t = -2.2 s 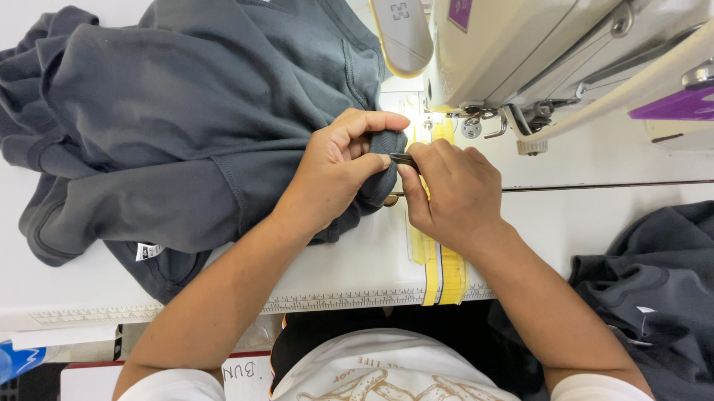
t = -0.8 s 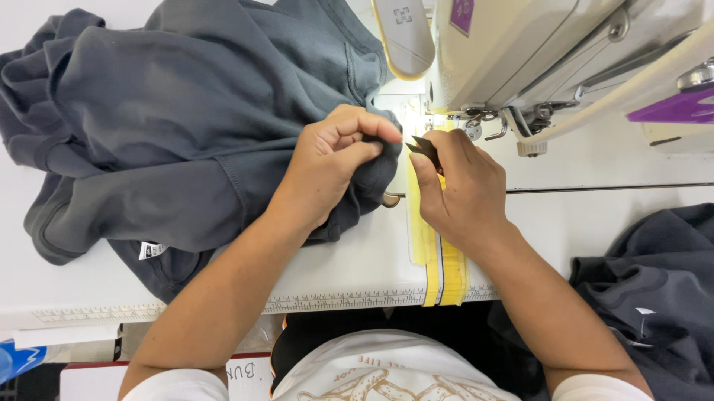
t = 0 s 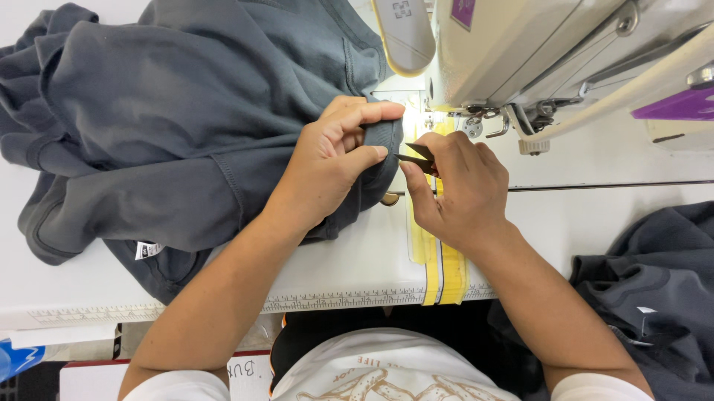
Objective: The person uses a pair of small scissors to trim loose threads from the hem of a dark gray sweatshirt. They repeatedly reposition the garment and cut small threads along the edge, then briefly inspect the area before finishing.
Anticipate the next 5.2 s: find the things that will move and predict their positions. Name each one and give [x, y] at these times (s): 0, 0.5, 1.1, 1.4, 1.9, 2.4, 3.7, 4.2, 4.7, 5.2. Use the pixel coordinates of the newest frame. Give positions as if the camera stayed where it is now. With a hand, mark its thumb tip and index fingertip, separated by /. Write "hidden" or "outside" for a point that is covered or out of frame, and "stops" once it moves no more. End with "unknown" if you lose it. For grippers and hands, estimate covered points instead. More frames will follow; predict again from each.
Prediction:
small black thread scissors: [425, 160] [422, 161] [417, 163] [420, 162] [423, 164] [421, 164] [420, 165] [419, 167] [406, 163] [424, 163]
right hand: [406, 163]/[416, 144] [406, 162]/[418, 148] [407, 169]/[416, 154] [404, 163]/[410, 152] [405, 167]/[415, 153] [405, 167]/[417, 152] [407, 170]/[420, 154] [407, 171]/[417, 158] [407, 169]/[409, 169] [402, 170]/[413, 142]

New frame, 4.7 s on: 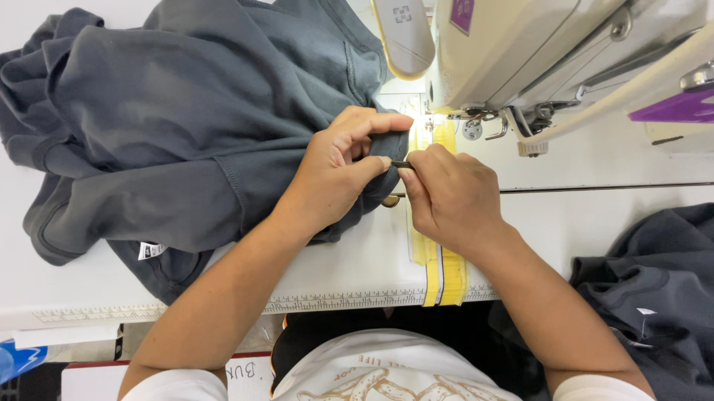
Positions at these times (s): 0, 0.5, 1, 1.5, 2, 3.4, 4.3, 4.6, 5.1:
small black thread scissors: [407, 165] [425, 164] [430, 155] [428, 164] [427, 164] [419, 165] [418, 163] [421, 163] [415, 163]
left hand: [385, 161]/[408, 116] [377, 148]/[391, 102] [393, 160]/[411, 103] [384, 161]/[399, 111] [380, 161]/[396, 110] [391, 162]/[407, 108] [382, 161]/[399, 113] stops
right hand: [408, 170]/[410, 170] [402, 171]/[414, 143] [406, 161]/[430, 140] [404, 168]/[430, 161] [405, 167]/[432, 162] [407, 166]/[422, 170] [407, 165]/[428, 164] [407, 167]/[425, 167] [408, 164]/[424, 173]

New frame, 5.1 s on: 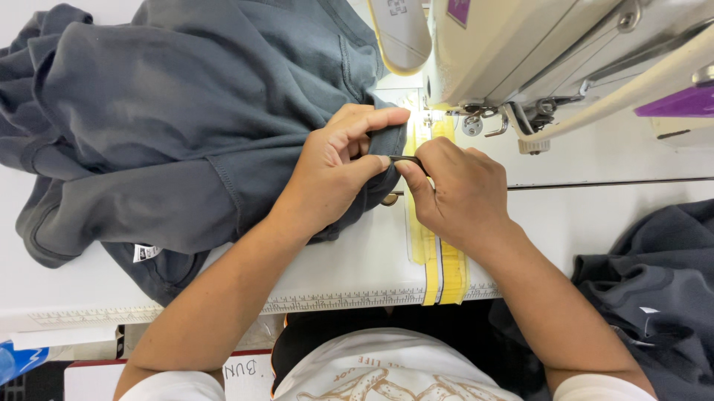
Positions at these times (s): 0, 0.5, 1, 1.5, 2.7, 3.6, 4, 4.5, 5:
small black thread scissors: [413, 159] [421, 156] [420, 156] [419, 158] [420, 159] [428, 154] [420, 160] stops
left hand: [384, 160]/[401, 109] [393, 162]/[404, 108] [389, 161]/[405, 107] [392, 165]/[411, 113] [386, 158]/[400, 113] [374, 155]/[386, 93] [377, 157]/[386, 92] [378, 160]/[385, 93] [379, 161]/[391, 97]
right hand: [405, 161]/[422, 169] [410, 161]/[427, 164] [407, 159]/[429, 160] [406, 162]/[423, 161] [407, 162]/[427, 159] [414, 157]/[432, 155] [403, 165]/[422, 159] stops

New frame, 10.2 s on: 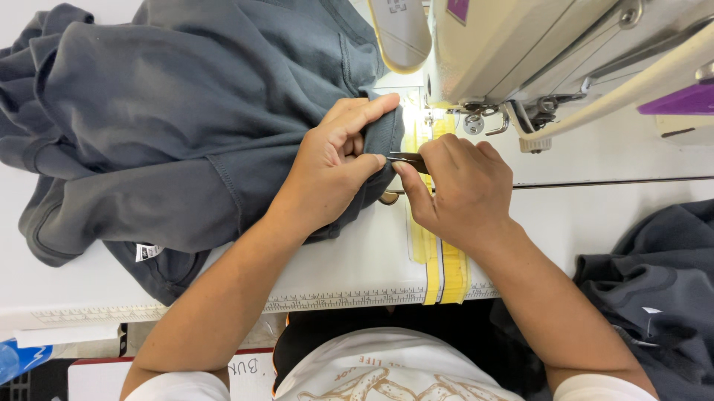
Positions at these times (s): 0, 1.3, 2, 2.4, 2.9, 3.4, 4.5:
left hand: [375, 161]/[393, 94] [372, 159]/[394, 103] [369, 154]/[388, 101] [371, 157]/[394, 104] [374, 154]/[391, 97] [367, 157]/[386, 99] [382, 167]/[408, 105]
right hand: [404, 166]/[425, 160] [404, 160]/[426, 150] [400, 168]/[423, 155] [398, 168]/[420, 158] [402, 166]/[423, 157] [401, 167]/[423, 158] [404, 168]/[424, 175]

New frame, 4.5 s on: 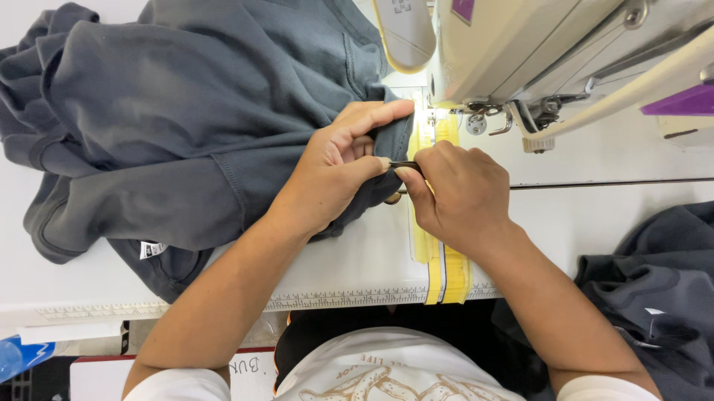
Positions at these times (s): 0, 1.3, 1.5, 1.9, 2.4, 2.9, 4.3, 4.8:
small black thread scissors: [411, 165] [415, 162] [416, 161] [422, 156] [423, 159] [419, 163] [425, 156] [424, 158]
left hand: [386, 167]/[412, 106] [377, 160]/[402, 106] [382, 161]/[405, 107] [387, 157]/[406, 108] [386, 155]/[404, 107] [381, 159]/[400, 106] [389, 152]/[406, 107] [384, 157]/[404, 109]

